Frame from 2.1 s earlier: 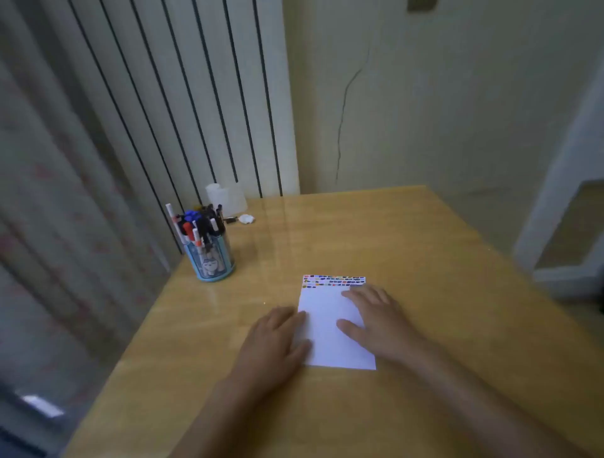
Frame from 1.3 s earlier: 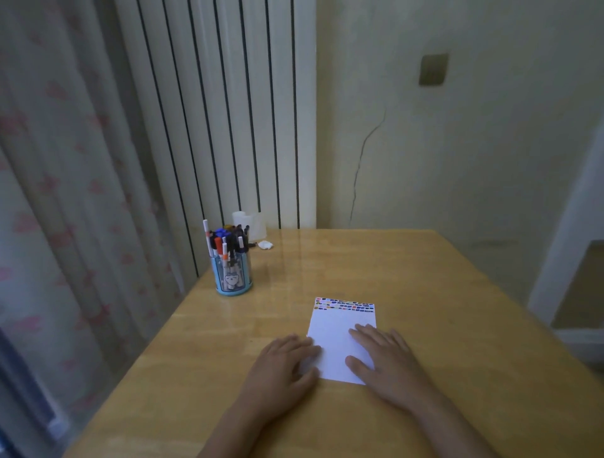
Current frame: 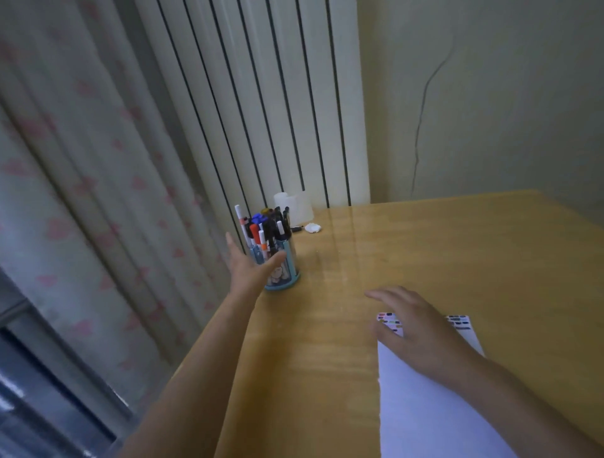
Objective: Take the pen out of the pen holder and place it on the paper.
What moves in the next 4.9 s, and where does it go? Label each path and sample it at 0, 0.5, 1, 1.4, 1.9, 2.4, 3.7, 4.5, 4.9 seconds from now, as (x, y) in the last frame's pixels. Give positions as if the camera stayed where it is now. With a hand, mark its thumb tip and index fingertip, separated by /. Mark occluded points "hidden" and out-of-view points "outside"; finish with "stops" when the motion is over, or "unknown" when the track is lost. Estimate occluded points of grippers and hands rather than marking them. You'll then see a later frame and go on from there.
blue pen holder: (277, 264) (282, 271) (324, 278) (334, 282) (342, 285) (337, 277) (340, 279) (316, 267) (318, 269)
bunch of black marker, red marker and orange-banded pen: (259, 236) (271, 241) (349, 274) (357, 283) (368, 287) (376, 272) (388, 276) (414, 269) (406, 287)
blue-capped whiteboard marker: hidden hidden hidden hidden hidden (373, 289) (374, 292) (346, 269) (348, 274)
white pen with coral band: (242, 221) (258, 220) (359, 236) (375, 251) (385, 257) (376, 242) (379, 245) (340, 227) (346, 232)
left hand: (287, 255)/(230, 231) (302, 267)/(266, 240) (346, 301)/(326, 241) (352, 303)/(341, 241) (355, 307)/(347, 244) (355, 295)/(342, 235) (358, 298)/(346, 239) (330, 287)/(309, 233) (328, 291)/(313, 234)
right hand: (371, 319)/(363, 292) (374, 314)/(367, 281) (383, 294)/(395, 250) (381, 297)/(381, 268) (383, 287)/(388, 280) (405, 266)/(396, 262) (397, 283)/(390, 265) (426, 275)/(416, 264) (420, 293)/(409, 281)

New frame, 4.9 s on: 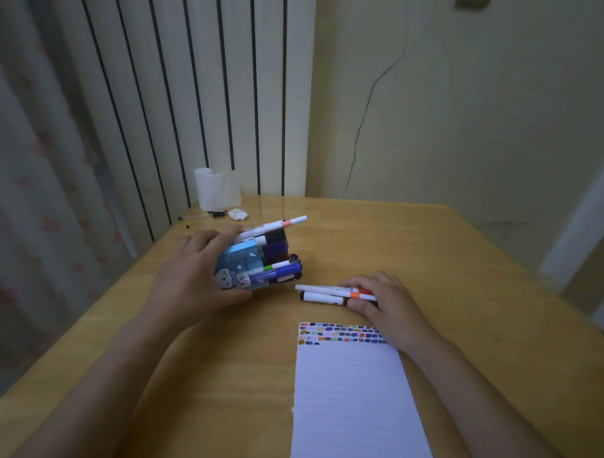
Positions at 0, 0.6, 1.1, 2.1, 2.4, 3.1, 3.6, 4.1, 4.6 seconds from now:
blue pen holder: (238, 265) (239, 269) (238, 270) (262, 274) (239, 264) (233, 260) (237, 265) (264, 269) (255, 269)
bunch of black marker, red marker and orange-banded pen: (337, 295) (328, 296) (324, 298) (314, 304) stops
blue-capped whiteboard marker: (274, 274) (275, 279) (274, 281) (320, 281) (345, 262) (339, 286) (336, 288) hidden hidden
bunch of black gel pens and a white pen: hidden hidden hidden hidden (286, 263) (280, 258) (283, 266) (319, 271) (320, 272)
white pen with coral band: (277, 225) (283, 231) (282, 231) (308, 230) (274, 216) (264, 211) (274, 220) (310, 218) (294, 221)
left hand: (247, 293)/(237, 223) (249, 295)/(241, 223) (247, 296)/(240, 225) (274, 300)/(263, 228) (255, 291)/(233, 221) (250, 287)/(225, 219) (251, 291)/(234, 221) (278, 301)/(265, 220) (269, 299)/(254, 224)
right hand: (348, 300)/(338, 285) (341, 297)/(337, 282) (336, 296)/(332, 279) (325, 284)/(314, 269) (362, 268)/(355, 254) (362, 287)/(350, 283) (352, 285)/(344, 275) (311, 274)/(316, 249) (334, 271)/(334, 261)

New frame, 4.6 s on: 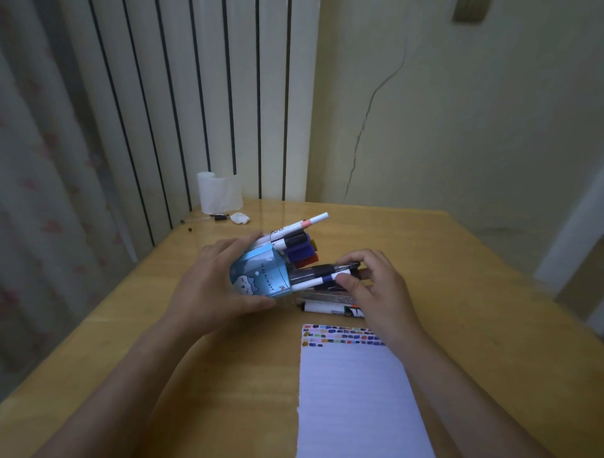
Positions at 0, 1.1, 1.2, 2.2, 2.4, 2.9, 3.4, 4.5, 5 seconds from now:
blue pen holder: (260, 272) (266, 275) (265, 275) (261, 270) (261, 269) (246, 259) stops
bunch of black gel pens and a white pen: (324, 276) (317, 285) (319, 284) (322, 279) (326, 279) (334, 285) (329, 289) (325, 293) (326, 295)
white pen with green band: hidden hidden hidden hidden hidden hidden hidden (326, 271) (341, 261)
white pen with coral band: (298, 226) (306, 232) (307, 232) (300, 225) (299, 224) (272, 207) (272, 208) (276, 210) (278, 211)
left hand: (274, 302)/(260, 228) (278, 304)/(266, 229) (277, 304)/(265, 229) (274, 300)/(258, 226) (274, 299)/(259, 227) (264, 289)/(240, 225) stops
right hand: (337, 275)/(338, 265) (322, 280)/(321, 275) (326, 279)/(325, 273) (324, 279)/(316, 267) (331, 278)/(325, 267) (353, 280)/(347, 269) (344, 289)/(336, 277) stops

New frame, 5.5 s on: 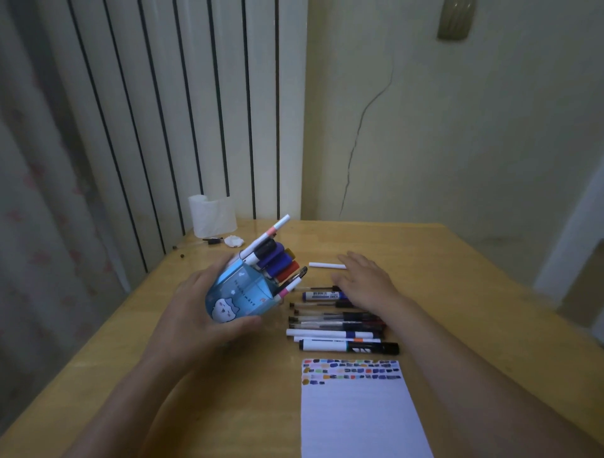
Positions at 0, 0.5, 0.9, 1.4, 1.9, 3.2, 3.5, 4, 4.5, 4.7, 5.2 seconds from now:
blue pen holder: (239, 293) (233, 291) (235, 294) (238, 297) (239, 297) (238, 295) (238, 296) (240, 297) (241, 299) stops
white pen with green band: (330, 265) (327, 273) (317, 295) (319, 299) (318, 299) (318, 299) hidden hidden hidden hidden hidden
pair of pink-banded white pen and black gel pen: (292, 283) (285, 281) (286, 288) (286, 300) (290, 299) (341, 291) (332, 298) (327, 300) (323, 306) stops
white pen with coral band: (265, 236) (256, 232) (259, 235) (269, 241) (271, 241) (261, 236) (262, 236) (265, 238) (272, 243) (284, 252) (308, 243)
bunch of black and blue markers: (263, 252) (254, 249) (257, 251) (265, 257) (267, 256) (259, 251) (259, 251) (263, 254) (269, 259) (275, 267) (272, 263)
bunch of blue, gold and red markers: (283, 265) (278, 262) (279, 265) (286, 273) (288, 272) (282, 266) (283, 267) (284, 270) (288, 274) (293, 282) (291, 278)
left hand: (256, 325)/(233, 254) (253, 323)/(231, 256) (254, 325)/(230, 256) (256, 332)/(233, 255) (257, 330)/(236, 256) (254, 325)/(232, 257) (254, 326)/(232, 256) (256, 327)/(233, 255) (255, 333)/(237, 257) (260, 337)/(245, 258) (258, 337)/(241, 257)
right hand: (333, 271)/(339, 252) (345, 267)/(340, 259) (324, 287)/(324, 280) (327, 294)/(324, 294) (325, 287)/(321, 286) (364, 279)/(361, 278) (356, 293)/(352, 288) (348, 285)/(342, 293) (320, 261)/(324, 229) (283, 253)/(277, 217) (332, 232)/(319, 232)

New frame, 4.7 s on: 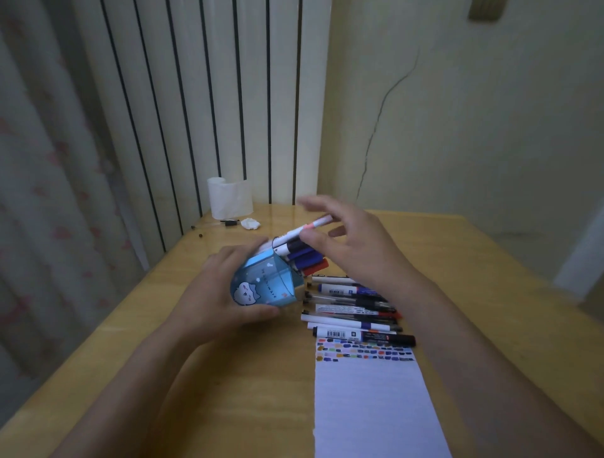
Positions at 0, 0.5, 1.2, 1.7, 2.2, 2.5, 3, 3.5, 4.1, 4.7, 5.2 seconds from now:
pair of pink-banded white pen and black gel pen: (332, 280) (332, 280) (332, 280) (348, 273) (342, 278) (341, 278) hidden hidden hidden (345, 280) (345, 280)
white pen with coral band: (304, 229) (327, 223) (347, 275) (342, 276) stops
bunch of black and blue markers: (293, 246) (290, 242) (291, 237) (291, 237) (291, 237) (291, 237) (301, 251) (302, 250) (302, 252) (322, 245) (365, 234)
bunch of blue, gold and red markers: (311, 261) (309, 257) (308, 254) (308, 254) (309, 253) (309, 254) hidden hidden hidden (312, 267) (302, 248)
right hand: (303, 230)/(298, 195) (351, 213)/(338, 212) (367, 273)/(361, 270) (367, 271)/(356, 267) (362, 270)/(354, 273) (362, 269)/(355, 270) (287, 267)/(280, 221) (306, 253)/(290, 229) (305, 260)/(287, 233) (344, 241)/(333, 225) (385, 239)/(378, 228)

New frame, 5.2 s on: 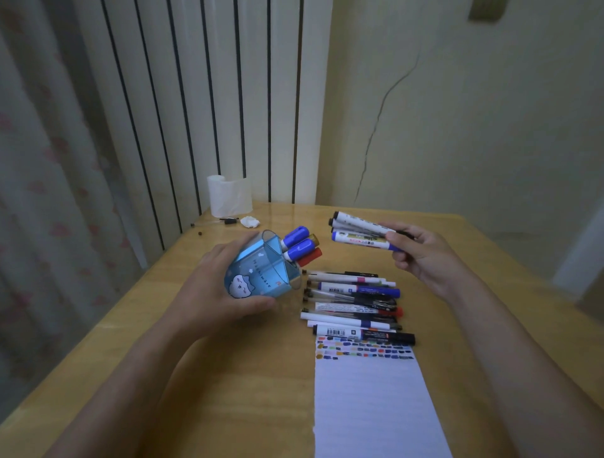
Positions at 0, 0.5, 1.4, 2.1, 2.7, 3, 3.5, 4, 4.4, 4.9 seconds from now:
blue pen holder: (259, 270) (259, 271) (259, 271) (260, 271) (260, 271) (262, 277) (264, 278) (265, 280) (266, 280) (262, 276)
bunch of black and blue markers: (366, 232) (357, 260) (352, 265) (344, 266) (386, 271) (386, 271) (386, 271) (386, 271) hidden hidden
bunch of blue, gold and red markers: (302, 246) (303, 246) (302, 246) (303, 246) (304, 247) (306, 250) (313, 254) stops
left hand: (274, 303)/(256, 230) (273, 305)/(257, 231) (274, 305)/(258, 231) (274, 305)/(257, 231) (274, 306)/(258, 232) (275, 314)/(264, 234) (276, 315)/(267, 236) (276, 319)/(270, 238) (276, 317)/(270, 236) (276, 312)/(264, 232)
right hand: (385, 237)/(378, 226) (371, 255)/(360, 247) (367, 260)/(359, 255) (367, 259)/(358, 258) (360, 239)/(352, 234) (290, 252)/(294, 226) (301, 248)/(305, 245) (299, 261)/(299, 250) (302, 262)/(300, 246) (308, 269)/(316, 248)

